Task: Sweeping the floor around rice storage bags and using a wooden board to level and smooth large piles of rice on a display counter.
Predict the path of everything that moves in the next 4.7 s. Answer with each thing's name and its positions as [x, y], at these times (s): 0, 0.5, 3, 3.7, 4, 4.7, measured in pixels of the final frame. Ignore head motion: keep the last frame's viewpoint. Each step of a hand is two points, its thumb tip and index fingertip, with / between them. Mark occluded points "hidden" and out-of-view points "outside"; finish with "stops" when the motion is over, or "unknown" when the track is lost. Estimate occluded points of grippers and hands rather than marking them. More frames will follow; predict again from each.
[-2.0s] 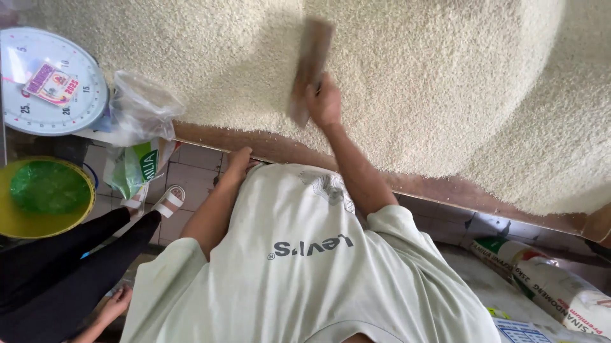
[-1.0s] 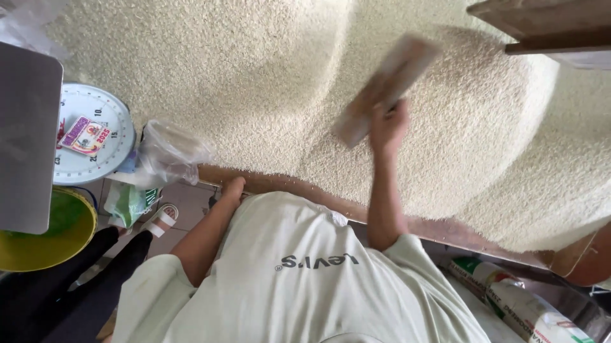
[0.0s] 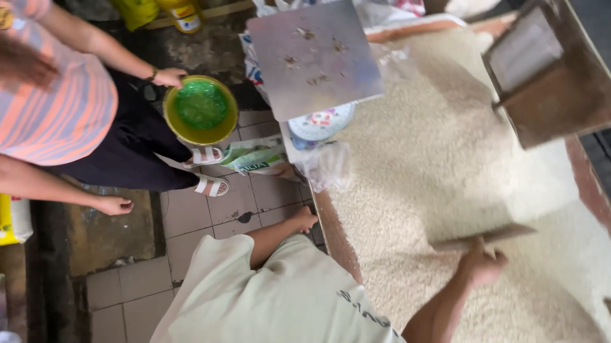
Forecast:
wooden leveling board: [482, 237] [466, 255] stops
left hand: [317, 220]/[312, 227] [308, 198]/[302, 204] [274, 280]/[266, 266] [278, 281]/[270, 266] [273, 281]/[266, 267] [273, 282]/[268, 269]
right hand: [481, 241]/[495, 250] [443, 239]/[456, 239] unknown

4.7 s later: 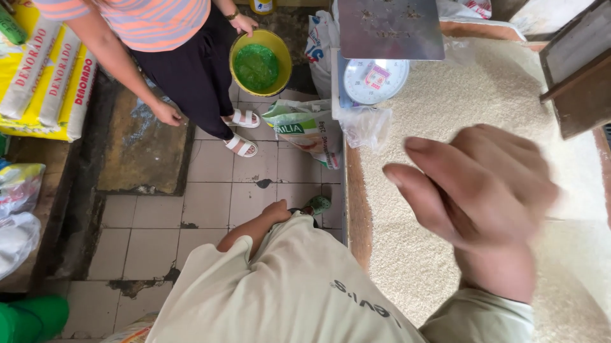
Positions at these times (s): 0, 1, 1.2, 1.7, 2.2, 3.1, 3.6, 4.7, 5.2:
left hand: [289, 214]/[285, 205] [317, 226]/[318, 221] [291, 244]/[294, 238] [313, 312]/[316, 301] outside outside outside outside outside
right hand: [387, 171]/[411, 157] outside outside outside outside outside outside outside unknown

